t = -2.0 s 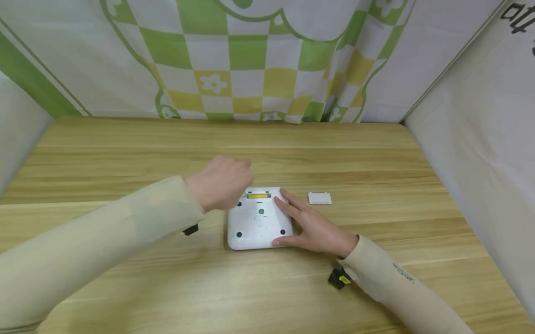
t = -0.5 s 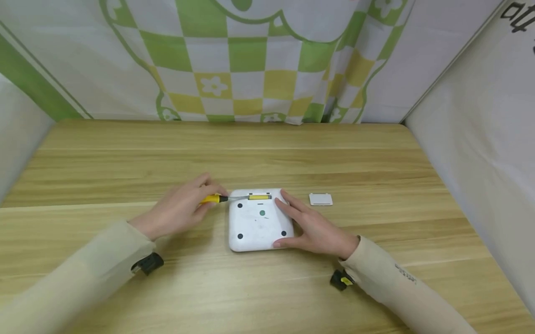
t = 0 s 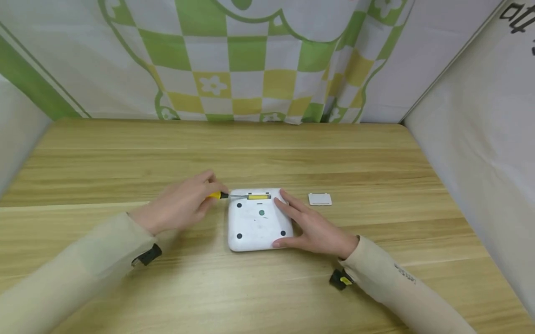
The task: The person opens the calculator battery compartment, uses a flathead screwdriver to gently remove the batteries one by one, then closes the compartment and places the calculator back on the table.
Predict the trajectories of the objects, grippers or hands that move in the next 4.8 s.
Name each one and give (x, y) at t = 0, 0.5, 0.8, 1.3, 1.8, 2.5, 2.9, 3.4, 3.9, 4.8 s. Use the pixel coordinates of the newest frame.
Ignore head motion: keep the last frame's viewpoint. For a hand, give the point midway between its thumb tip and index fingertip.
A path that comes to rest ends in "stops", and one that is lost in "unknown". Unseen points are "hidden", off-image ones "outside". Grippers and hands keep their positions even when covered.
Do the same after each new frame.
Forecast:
yellow-handled flathead screwdriver: (218, 195) (232, 190) (234, 191) (237, 193) (221, 197) (219, 198) (233, 189) (235, 189) (220, 198) (217, 203)
left hand: (217, 196) (221, 193) (229, 193) (224, 195) (216, 197) (216, 198) (220, 194) (220, 192) (217, 198) (215, 203)

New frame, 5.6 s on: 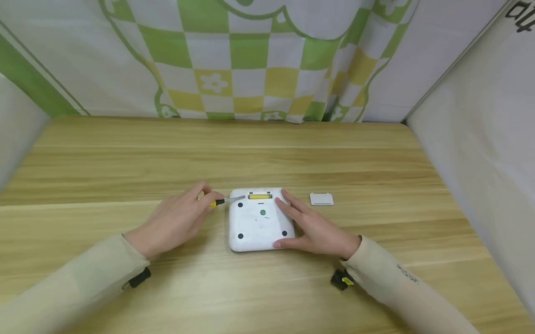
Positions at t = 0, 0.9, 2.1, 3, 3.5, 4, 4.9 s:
yellow-handled flathead screwdriver: (216, 203) (229, 192) (236, 190) (220, 201) (237, 204) (230, 197) (227, 196)
left hand: (212, 203) (214, 193) (222, 190) (218, 200) (228, 204) (218, 198) (217, 196)

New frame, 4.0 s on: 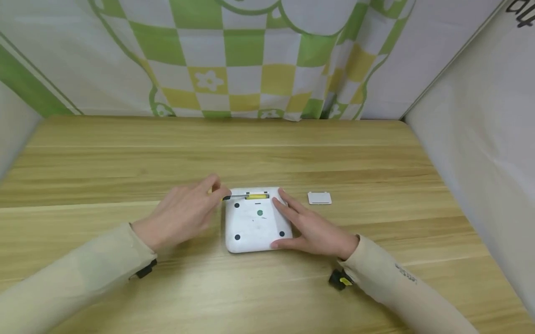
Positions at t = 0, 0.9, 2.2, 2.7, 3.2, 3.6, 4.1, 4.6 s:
left hand: (214, 198) (213, 197) (215, 199) (229, 199) (225, 201) (213, 206) (210, 201) (224, 200)

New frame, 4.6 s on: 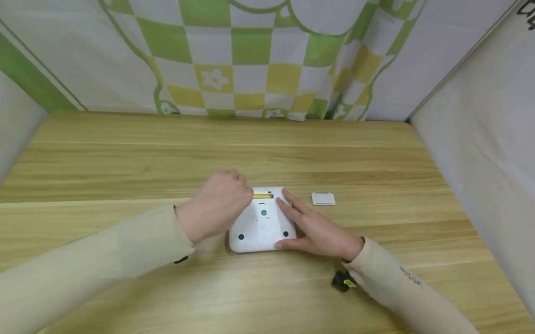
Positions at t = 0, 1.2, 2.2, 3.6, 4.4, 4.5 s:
yellow-handled flathead screwdriver: hidden (220, 198) (229, 183) (207, 193) (187, 205) (185, 207)
yellow battery: (262, 196) (262, 196) (263, 188) (254, 121) stops
left hand: (228, 200) (220, 199) (227, 184) (202, 192) (184, 201) (183, 202)

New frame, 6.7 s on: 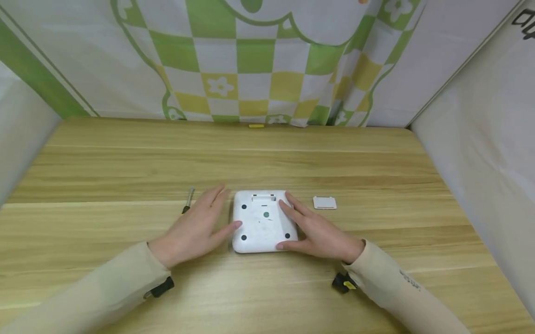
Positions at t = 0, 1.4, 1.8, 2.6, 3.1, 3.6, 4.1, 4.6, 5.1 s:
white battery cover: (324, 202) (324, 202) (324, 202) (320, 201) (320, 202) (316, 199) (298, 196) (280, 198) (267, 198)
left hand: (229, 205) (244, 224) stops

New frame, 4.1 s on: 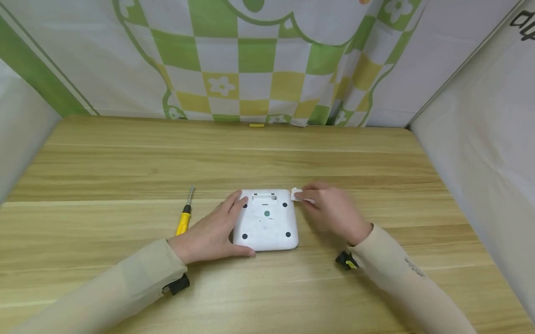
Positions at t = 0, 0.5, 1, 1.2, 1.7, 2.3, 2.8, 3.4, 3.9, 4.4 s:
white battery cover: (299, 195) (282, 197) (269, 197) (265, 197) (259, 200) stops
right hand: (291, 199) (277, 202) (266, 204) (262, 203) (255, 205) stops

